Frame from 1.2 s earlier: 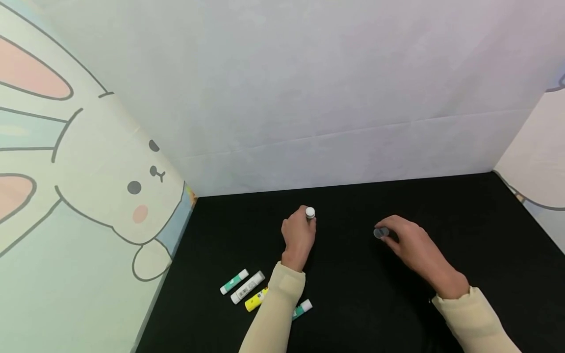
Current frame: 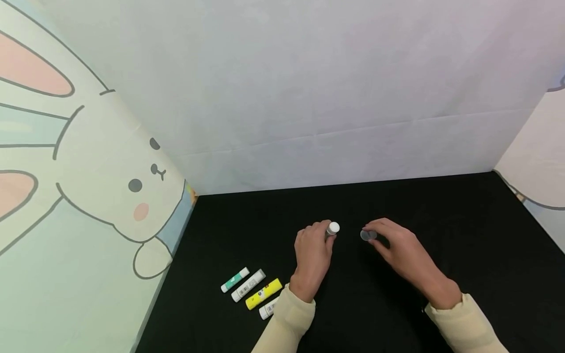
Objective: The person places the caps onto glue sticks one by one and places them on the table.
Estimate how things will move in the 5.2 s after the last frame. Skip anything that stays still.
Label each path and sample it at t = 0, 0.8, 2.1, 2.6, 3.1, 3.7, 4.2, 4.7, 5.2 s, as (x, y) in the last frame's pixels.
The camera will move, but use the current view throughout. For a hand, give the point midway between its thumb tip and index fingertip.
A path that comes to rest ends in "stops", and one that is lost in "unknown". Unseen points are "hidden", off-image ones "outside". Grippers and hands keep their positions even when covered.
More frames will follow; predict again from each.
white glue stick: (331, 230) (334, 243) (334, 253) (334, 254) (335, 256) (334, 262) (318, 265) (316, 267) (314, 268)
translucent glue stick cap: (367, 235) (356, 238) (349, 249) (349, 250) (349, 253) (346, 260) (339, 266) hidden hidden
left hand: (336, 233) (341, 245) (344, 254) (344, 255) (346, 257) (344, 263) (340, 267) (336, 269) (337, 271)
right hand: (371, 240) (360, 246) (350, 256) (351, 258) (350, 261) (347, 268) (344, 274) (342, 277) (341, 281)

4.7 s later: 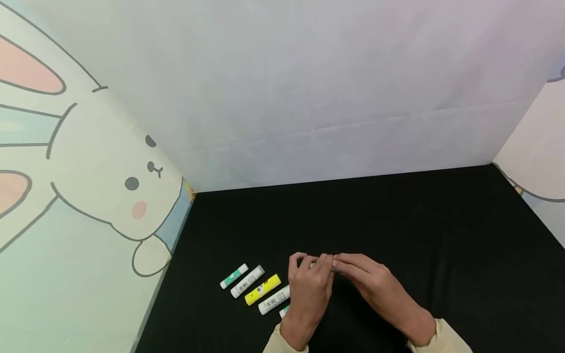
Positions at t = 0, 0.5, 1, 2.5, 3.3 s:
left hand: (335, 265) (336, 267) (334, 273) (316, 266) (308, 267)
right hand: (340, 274) (340, 277) (339, 279) (338, 269) (374, 264)

